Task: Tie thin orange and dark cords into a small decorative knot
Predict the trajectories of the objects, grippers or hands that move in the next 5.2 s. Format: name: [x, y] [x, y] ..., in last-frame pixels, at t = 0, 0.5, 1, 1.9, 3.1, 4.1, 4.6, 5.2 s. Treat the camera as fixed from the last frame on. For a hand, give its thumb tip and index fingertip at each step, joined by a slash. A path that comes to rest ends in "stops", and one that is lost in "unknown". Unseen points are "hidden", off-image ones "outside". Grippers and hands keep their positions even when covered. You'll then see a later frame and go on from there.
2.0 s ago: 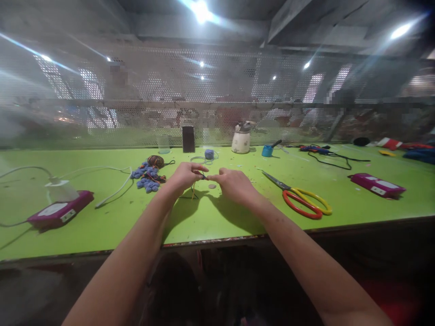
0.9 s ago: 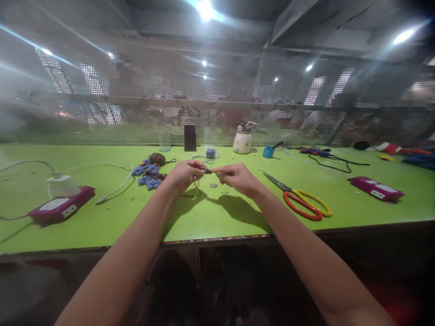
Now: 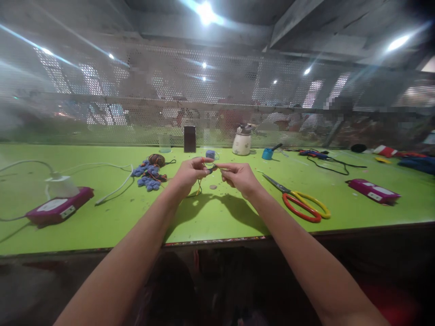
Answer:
left hand: [212, 173]/[215, 163] [209, 175]/[213, 164] [214, 172]/[213, 164] [215, 167]/[214, 153] [207, 170]/[207, 162] [215, 177]/[211, 145] [220, 170]/[207, 146] [213, 169]/[211, 154]
right hand: [218, 171]/[214, 164] [216, 172]/[213, 165] [215, 174]/[211, 170] [217, 167]/[215, 165] [222, 173]/[218, 169] [214, 174]/[214, 174] [220, 166]/[216, 160] [219, 170]/[214, 162]

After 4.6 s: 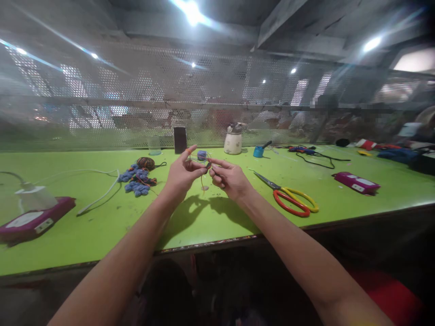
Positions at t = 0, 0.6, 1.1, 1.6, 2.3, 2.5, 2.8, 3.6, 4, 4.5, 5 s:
small knotted piece of orange and dark cord: [208, 167] [203, 169] [205, 169] [204, 168] [204, 168] [203, 169] [202, 169] [203, 170] [201, 170] stops
left hand: [210, 171]/[197, 147] [202, 170]/[200, 155] [205, 174]/[202, 153] [205, 173]/[202, 152] [204, 171]/[200, 149] [203, 170]/[199, 148] [202, 170]/[199, 150] [203, 171]/[201, 154] [202, 169]/[200, 152] [201, 168]/[199, 150] [199, 168]/[199, 152]

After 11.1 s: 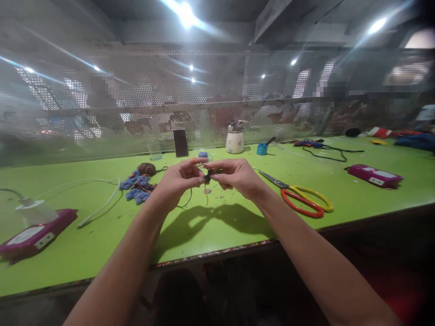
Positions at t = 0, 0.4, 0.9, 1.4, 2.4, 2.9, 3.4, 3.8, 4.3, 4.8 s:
dark-handled crochet hook: hidden hidden hidden [226, 181] hidden hidden hidden hidden [218, 173] [221, 174]
left hand: [208, 180]/[209, 162] [208, 179]/[207, 161] [207, 176]/[204, 157] [210, 178]/[206, 161] [210, 180]/[205, 161] [208, 178]/[203, 160] [208, 179]/[202, 158] [206, 176]/[202, 158] [203, 175]/[200, 161] [204, 176]/[201, 163]
right hand: [210, 178]/[204, 168] [210, 180]/[203, 169] [210, 179]/[203, 168] [212, 176]/[206, 168] [212, 175]/[205, 168] [213, 176]/[206, 170] [214, 174]/[206, 168] [214, 175]/[206, 168] [215, 177]/[205, 172] [220, 179]/[206, 176]

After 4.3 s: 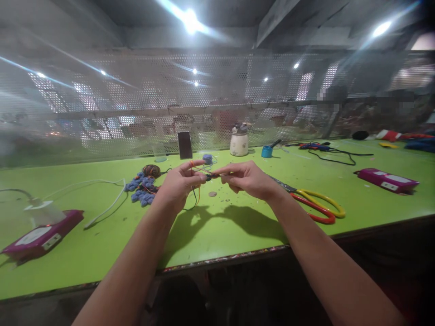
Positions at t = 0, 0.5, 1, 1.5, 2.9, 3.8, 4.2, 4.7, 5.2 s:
small knotted piece of orange and dark cord: [209, 177] [208, 178] [208, 178] [210, 176] [205, 167] [205, 172] [206, 175] [206, 176] [207, 171]
dark-handled crochet hook: [225, 176] [228, 176] [227, 176] hidden [222, 161] [237, 171] [232, 172] [227, 173] [223, 174]
left hand: [210, 177]/[207, 163] [210, 178]/[208, 165] [211, 178]/[207, 164] [212, 177]/[209, 163] [205, 163]/[205, 148] [205, 168]/[204, 155] [206, 171]/[206, 158] [206, 172]/[206, 160] [206, 174]/[206, 154]
right hand: [222, 179]/[212, 174] [227, 181]/[212, 178] [228, 181]/[211, 177] [224, 179]/[211, 174] [224, 168]/[209, 161] [226, 173]/[209, 170] [229, 177]/[210, 174] [233, 182]/[210, 176] [222, 178]/[210, 173]

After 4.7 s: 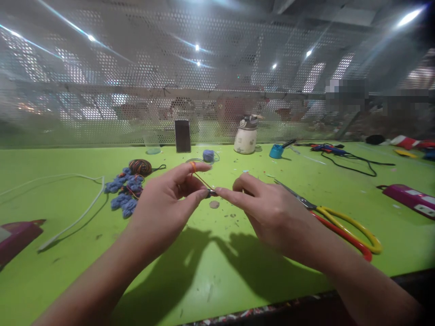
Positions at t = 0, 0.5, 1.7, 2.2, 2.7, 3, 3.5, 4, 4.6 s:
dark-handled crochet hook: [242, 194] [234, 193] hidden [232, 193] [233, 193] [233, 192] [232, 189] [237, 189] [237, 192]
left hand: [211, 189]/[211, 169] [212, 193]/[212, 163] [206, 190]/[206, 173] [213, 196]/[216, 183] [214, 198]/[217, 179] [210, 197]/[209, 197] [217, 197]/[206, 167] [220, 197]/[210, 161] [216, 190]/[209, 162]
right hand: [247, 203]/[215, 192] [233, 199]/[216, 190] [238, 203]/[212, 191] [229, 202]/[214, 188] [230, 205]/[214, 191] [230, 203]/[214, 190] [235, 198]/[218, 186] [236, 198]/[221, 185] [234, 199]/[218, 187]

